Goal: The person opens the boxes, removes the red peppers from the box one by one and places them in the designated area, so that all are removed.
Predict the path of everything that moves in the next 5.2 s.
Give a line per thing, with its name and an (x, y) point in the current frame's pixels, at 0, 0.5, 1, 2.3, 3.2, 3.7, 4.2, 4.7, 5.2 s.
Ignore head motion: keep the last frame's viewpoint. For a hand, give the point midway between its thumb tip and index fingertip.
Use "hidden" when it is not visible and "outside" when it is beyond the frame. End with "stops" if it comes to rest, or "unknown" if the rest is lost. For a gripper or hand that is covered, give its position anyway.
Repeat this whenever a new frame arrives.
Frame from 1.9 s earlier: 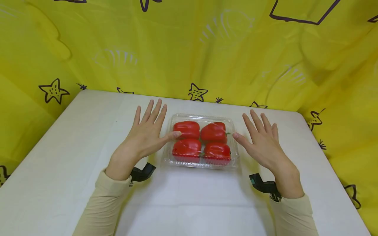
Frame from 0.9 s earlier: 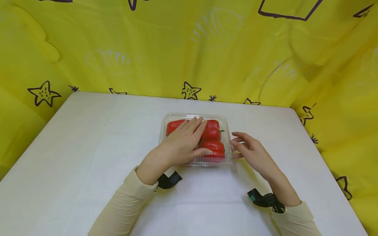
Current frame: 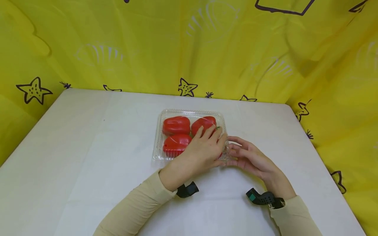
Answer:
clear plastic clamshell box: (191, 137) (191, 137) (192, 136) (194, 136) (194, 135) (195, 133) (197, 132) (197, 131) (197, 129)
red bell pepper: (177, 145) (177, 145) (177, 145) (177, 145) (173, 143) (181, 142) (181, 140) (181, 138) (182, 135)
left hand: (228, 150) (234, 155) (230, 153) (224, 147) (208, 148) (187, 141) (176, 134) (175, 132) (172, 130)
right hand: (232, 146) (233, 147) (233, 147) (235, 141) (231, 137) (232, 137) (232, 137) (233, 136) (234, 135)

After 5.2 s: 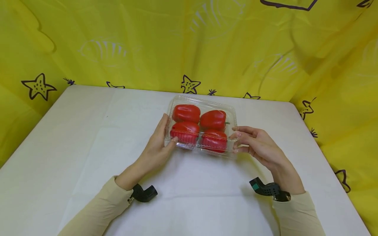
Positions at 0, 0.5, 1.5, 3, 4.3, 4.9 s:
clear plastic clamshell box: (200, 127) (201, 127) (201, 130) (199, 129) (199, 135) (200, 137)
red bell pepper: (213, 120) (214, 120) (211, 123) (212, 132) stops
red bell pepper: (214, 142) (215, 142) (215, 144) (215, 154) stops
red bell pepper: (185, 132) (185, 134) (185, 140) (184, 151) stops
left hand: (175, 127) (171, 127) (170, 132) (174, 146) (173, 150) (173, 154)
right hand: (237, 132) (237, 133) (241, 123) (247, 104) (240, 113) (237, 118)

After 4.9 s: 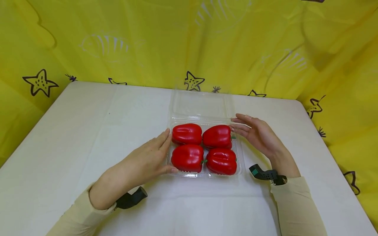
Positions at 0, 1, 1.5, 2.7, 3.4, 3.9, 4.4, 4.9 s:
red bell pepper: (217, 136) (217, 136) (217, 136) (216, 131) (219, 129) (220, 128) (226, 122) (233, 118)
left hand: (176, 154) (183, 144) (181, 144) unknown
right hand: (242, 117) (243, 114) (233, 124) (218, 131) (222, 130) (223, 130) (231, 122) (236, 117)

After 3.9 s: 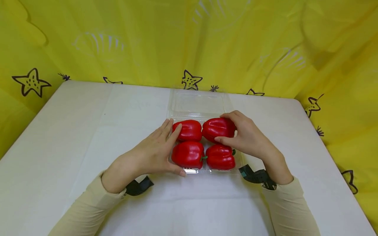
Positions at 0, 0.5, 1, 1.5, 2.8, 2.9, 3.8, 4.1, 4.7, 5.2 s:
red bell pepper: (219, 130) (225, 124) (232, 120) (245, 113) (251, 121) (251, 121) (252, 119) stops
right hand: (221, 131) (229, 123) (235, 117) (247, 112) (254, 118) (253, 118) (256, 122) (254, 119) (244, 122) (227, 133)

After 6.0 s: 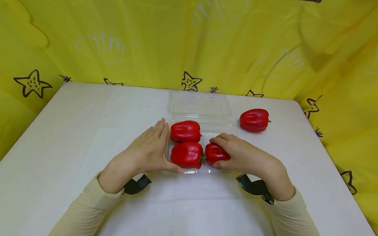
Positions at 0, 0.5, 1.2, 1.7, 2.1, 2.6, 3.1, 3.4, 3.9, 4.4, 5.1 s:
red bell pepper: (218, 154) (218, 154) (224, 141) (242, 126) (253, 120) (268, 116) (277, 114) (280, 114) (284, 117) (283, 121) (280, 122)
right hand: (216, 155) (216, 155) (223, 142) (241, 126) (254, 120) (268, 116) (277, 113) (282, 114) (285, 116) (281, 121) (284, 122)

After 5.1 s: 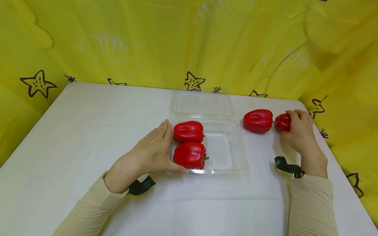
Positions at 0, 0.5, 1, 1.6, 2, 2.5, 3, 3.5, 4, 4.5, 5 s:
red bell pepper: (190, 155) (190, 155) (190, 155) (190, 155) (190, 155) (190, 155) (190, 155) (189, 155) (193, 156) (199, 155) (205, 156)
right hand: (289, 123) (285, 122) (287, 120) (275, 108) (252, 115) (222, 130) (198, 153) (192, 156) (195, 156) (198, 157) (203, 155)

